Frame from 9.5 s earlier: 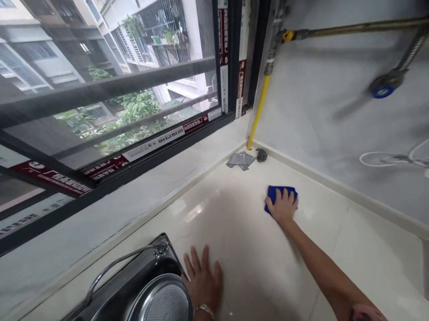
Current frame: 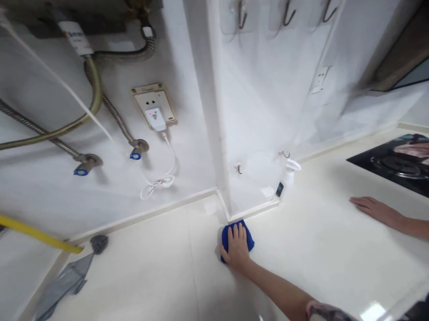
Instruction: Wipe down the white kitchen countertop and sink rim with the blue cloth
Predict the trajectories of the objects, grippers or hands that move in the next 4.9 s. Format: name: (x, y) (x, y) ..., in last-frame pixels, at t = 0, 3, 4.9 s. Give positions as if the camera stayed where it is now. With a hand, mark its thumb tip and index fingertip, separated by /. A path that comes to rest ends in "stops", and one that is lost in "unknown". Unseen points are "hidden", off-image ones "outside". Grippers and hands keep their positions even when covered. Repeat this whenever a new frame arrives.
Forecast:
blue cleaning cloth: (237, 240) (215, 273) hidden
right hand: (221, 246)/(229, 228) (202, 301)/(205, 268) unknown

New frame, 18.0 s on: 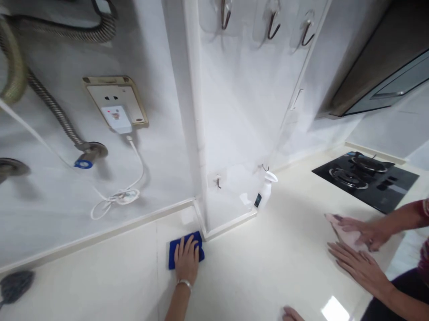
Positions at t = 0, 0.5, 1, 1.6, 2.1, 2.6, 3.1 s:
blue cleaning cloth: (186, 251) (185, 225) (185, 219) (197, 270) (237, 320) outside (272, 309)
left hand: (195, 249)/(197, 241) (195, 222)/(197, 218) (193, 213)/(194, 209) (208, 269)/(210, 257) outside/(259, 313) outside/(260, 314) outside/(296, 318)

